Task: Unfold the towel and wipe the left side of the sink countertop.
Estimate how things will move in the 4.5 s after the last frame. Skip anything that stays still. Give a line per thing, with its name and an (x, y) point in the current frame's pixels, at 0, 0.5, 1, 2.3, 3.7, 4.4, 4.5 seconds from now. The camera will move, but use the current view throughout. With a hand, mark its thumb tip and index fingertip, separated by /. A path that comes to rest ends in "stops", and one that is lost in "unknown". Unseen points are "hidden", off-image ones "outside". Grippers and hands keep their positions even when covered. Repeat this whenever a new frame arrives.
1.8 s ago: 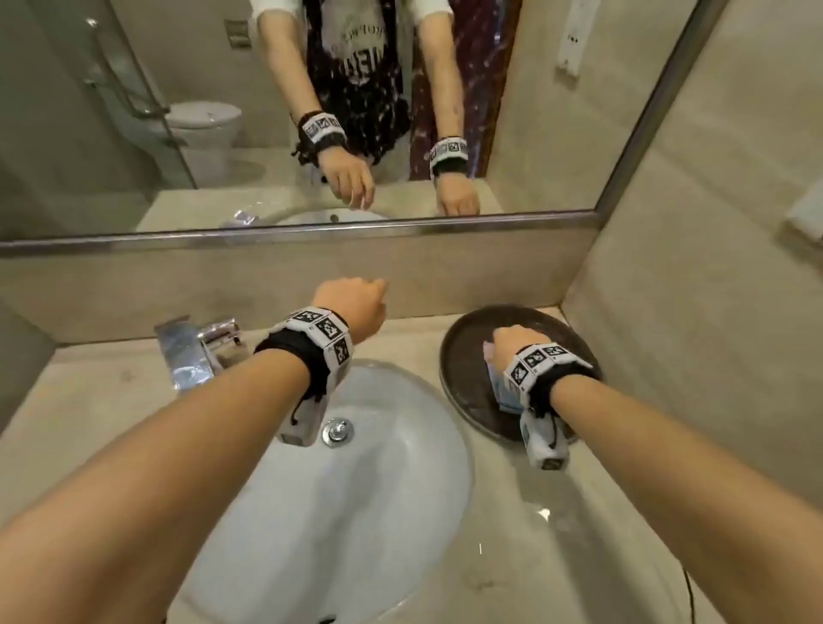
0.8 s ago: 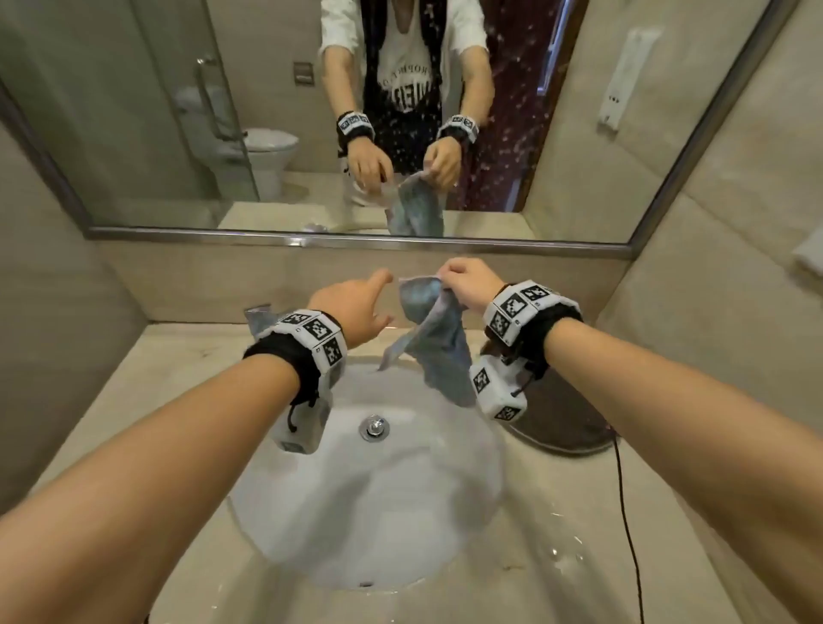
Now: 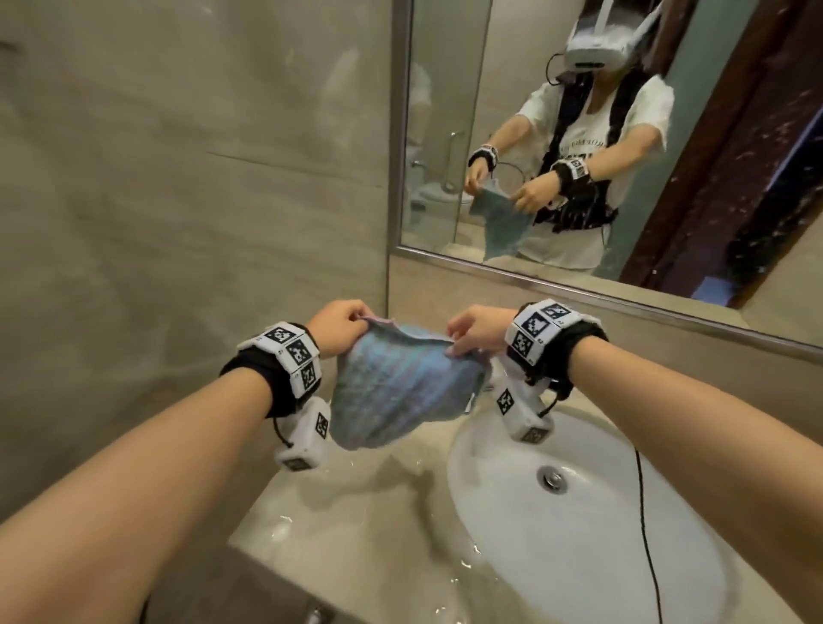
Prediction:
blue and pink checked towel: (403, 382) (405, 454) (409, 422) (415, 363) (380, 455) (367, 516) (367, 519)
left hand: (364, 324)/(373, 328) (381, 427)/(379, 399) (402, 442)/(387, 393) (403, 380)/(394, 344) (363, 493)/(359, 440) (352, 561)/(340, 498) (353, 565)/(340, 500)
right hand: (445, 356)/(448, 347) (423, 441)/(428, 414) (414, 434)/(428, 394) (425, 367)/(434, 347) (396, 465)/(412, 429) (388, 528)/(400, 479) (386, 536)/(399, 484)

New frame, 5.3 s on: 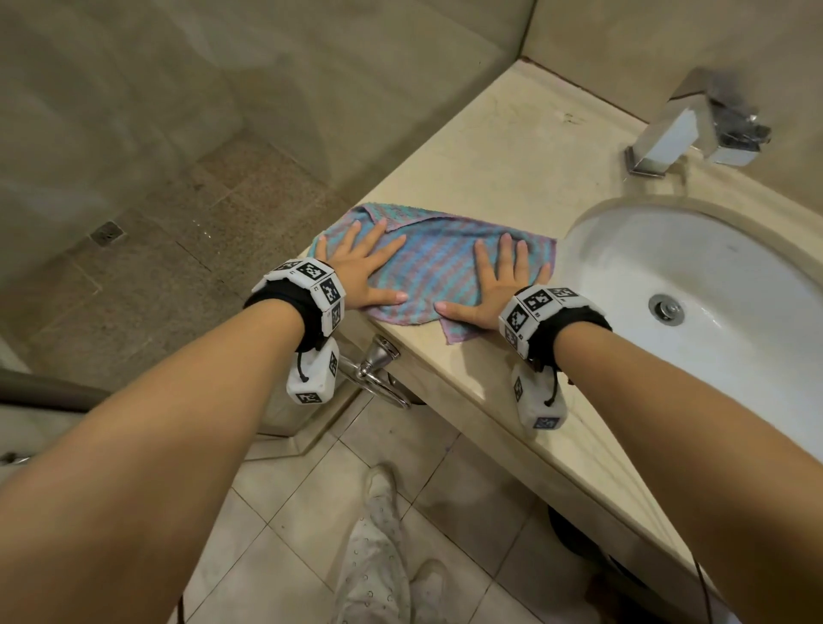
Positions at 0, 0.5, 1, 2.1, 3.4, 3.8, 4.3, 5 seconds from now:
blue and pink checked towel: (435, 264) (435, 267) (471, 317) (506, 198) (561, 114) (559, 112) (561, 139) (592, 181)
left hand: (407, 295)/(406, 236) (409, 297)/(403, 236) (453, 354)/(442, 285) (490, 214)/(487, 169) (540, 109)/(543, 80) (541, 110)/(544, 83) (541, 148)/(549, 116) (586, 204)/(588, 171)
right hand: (433, 305)/(479, 243) (436, 313)/(473, 248) (477, 374)/(507, 305) (504, 229)/(546, 184) (545, 128)/(592, 106) (547, 128)/(589, 110) (553, 171)/(588, 150) (626, 215)/(641, 194)

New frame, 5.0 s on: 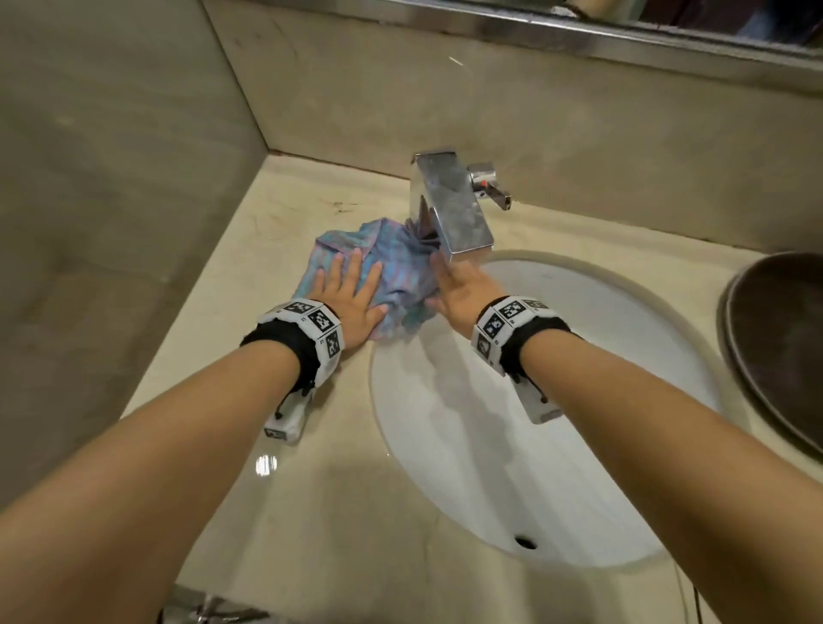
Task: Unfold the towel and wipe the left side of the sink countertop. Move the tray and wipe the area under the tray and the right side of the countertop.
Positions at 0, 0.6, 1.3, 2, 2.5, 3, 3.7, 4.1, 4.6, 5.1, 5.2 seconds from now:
blue and pink checked towel: (383, 273) (547, 262) (559, 248) (621, 260) (640, 263) (648, 277) (689, 464) outside outside outside outside
left hand: (384, 302)/(376, 260) (520, 285)/(501, 241) (536, 238)/(506, 205) (598, 257)/(576, 220) (620, 268)/(601, 226) (622, 280)/(610, 238) (656, 372)/(678, 324) (763, 486)/(735, 468) outside outside outside
right hand: (427, 297)/(438, 262) (574, 283)/(590, 243) (574, 277)/(596, 228) (647, 274)/(668, 242) (665, 290)/(693, 247) (698, 322)/(701, 283) (774, 465)/(758, 455) outside outside outside outside

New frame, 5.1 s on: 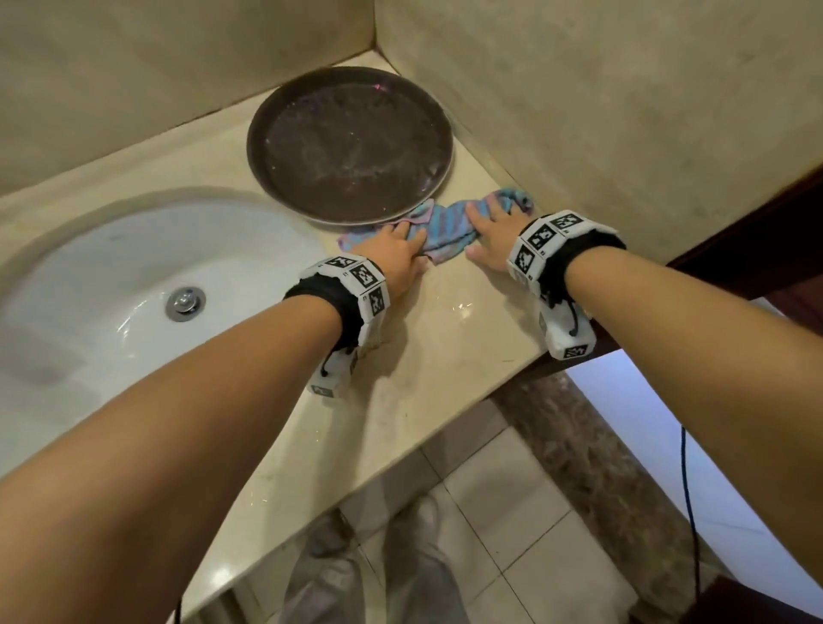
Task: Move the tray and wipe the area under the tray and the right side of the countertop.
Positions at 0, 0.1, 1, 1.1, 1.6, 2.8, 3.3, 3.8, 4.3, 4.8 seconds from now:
blue and pink checked towel: (442, 228) (438, 219) (421, 246) (417, 261) (391, 364) outside (163, 589) (355, 460) (440, 304) (441, 228)
left hand: (427, 256)/(422, 225) (424, 246)/(419, 218) (385, 281)/(389, 259) (380, 297)/(384, 276) (338, 413)/(345, 386) outside outside/(134, 602) (365, 542)/(326, 461) (432, 359)/(411, 300) (444, 274)/(422, 226)
right hand: (465, 248)/(468, 201) (460, 240)/(464, 194) (459, 270)/(457, 222) (456, 285)/(452, 235) (437, 389)/(426, 333) outside/(108, 574) (250, 592)/(229, 514) (412, 490)/(408, 421) (471, 334)/(484, 286) (461, 259)/(473, 210)

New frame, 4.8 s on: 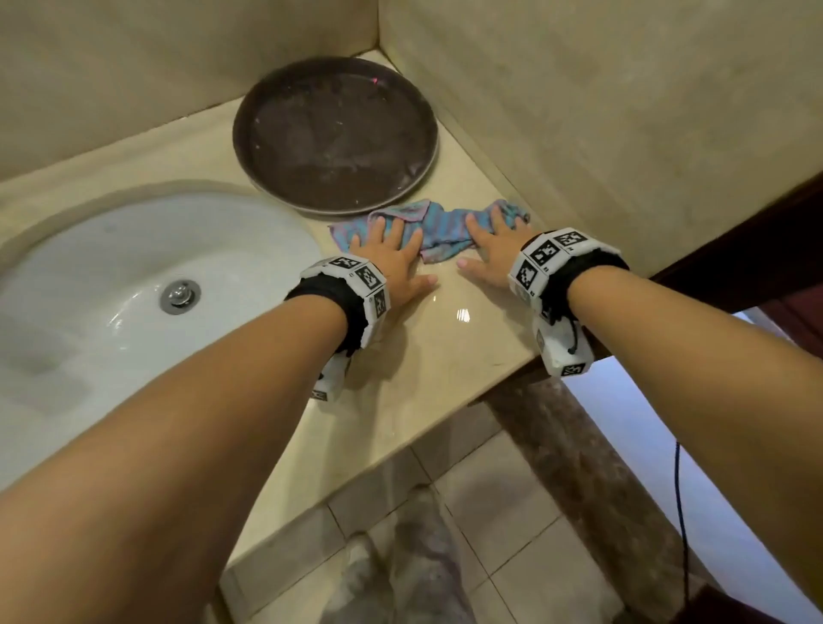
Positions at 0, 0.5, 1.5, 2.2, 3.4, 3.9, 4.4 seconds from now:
blue and pink checked towel: (436, 230) (425, 219) (401, 240) (394, 215) (292, 188) (245, 181) (343, 140)
round dark brown tray: (336, 135) (336, 135) (336, 135) (262, 179) (186, 303) (186, 309) (208, 294)
left hand: (437, 276)/(417, 227) (430, 265)/(411, 224) (286, 181)/(283, 207) (171, 230)/(163, 225) (48, 351)/(54, 347) (47, 355)/(57, 354) (64, 332)/(72, 326)
right hand: (455, 262)/(469, 214) (448, 246)/(451, 199) (387, 242)/(455, 200) (379, 214)/(438, 150) (261, 190)/(274, 130) (225, 185)/(221, 137) (337, 137)/(360, 97)

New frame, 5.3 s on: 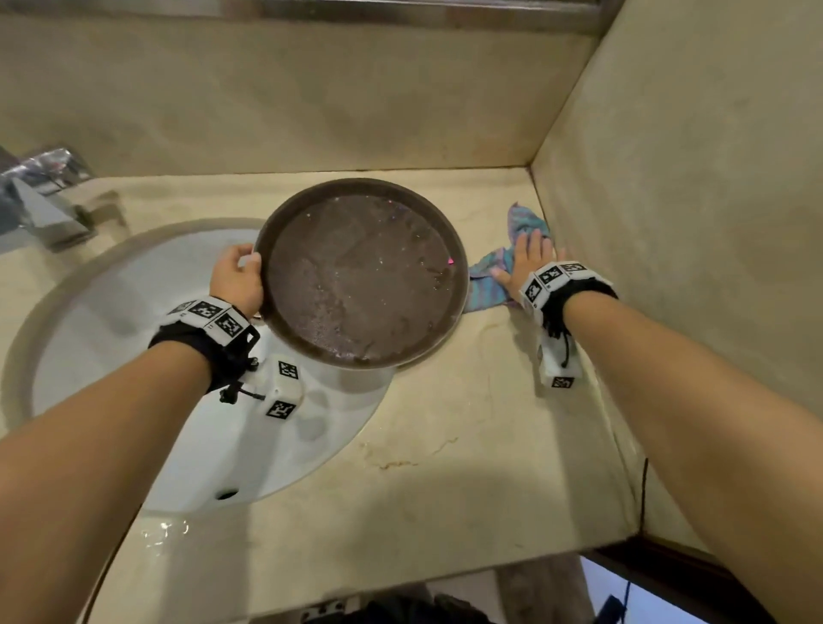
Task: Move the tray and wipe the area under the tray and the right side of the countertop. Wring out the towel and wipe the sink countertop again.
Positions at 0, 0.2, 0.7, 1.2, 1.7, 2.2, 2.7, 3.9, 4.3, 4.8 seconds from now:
blue and pink checked towel: (508, 261) (502, 245) (505, 237) (525, 327) (524, 355) (521, 362) (506, 411) (99, 546) outside (88, 315)
round dark brown tray: (361, 273) (362, 271) (368, 268) (407, 262) (460, 235) (463, 246) stops
left hand: (253, 253)/(258, 252) (254, 250)/(259, 249) (260, 247)/(265, 244) (305, 253)/(309, 249) (377, 244)/(384, 237) (424, 276)/(427, 274) (453, 416)/(459, 397) (34, 563)/(5, 565) outside (104, 366)/(116, 327)
right hand: (492, 269)/(524, 234) (491, 250)/(518, 215) (493, 247)/(520, 213) (521, 343)/(549, 298) (524, 369)/(557, 326) (515, 377)/(554, 334) (501, 424)/(539, 372) (113, 523)/(159, 502) outside/(25, 412) (156, 336)/(28, 240)

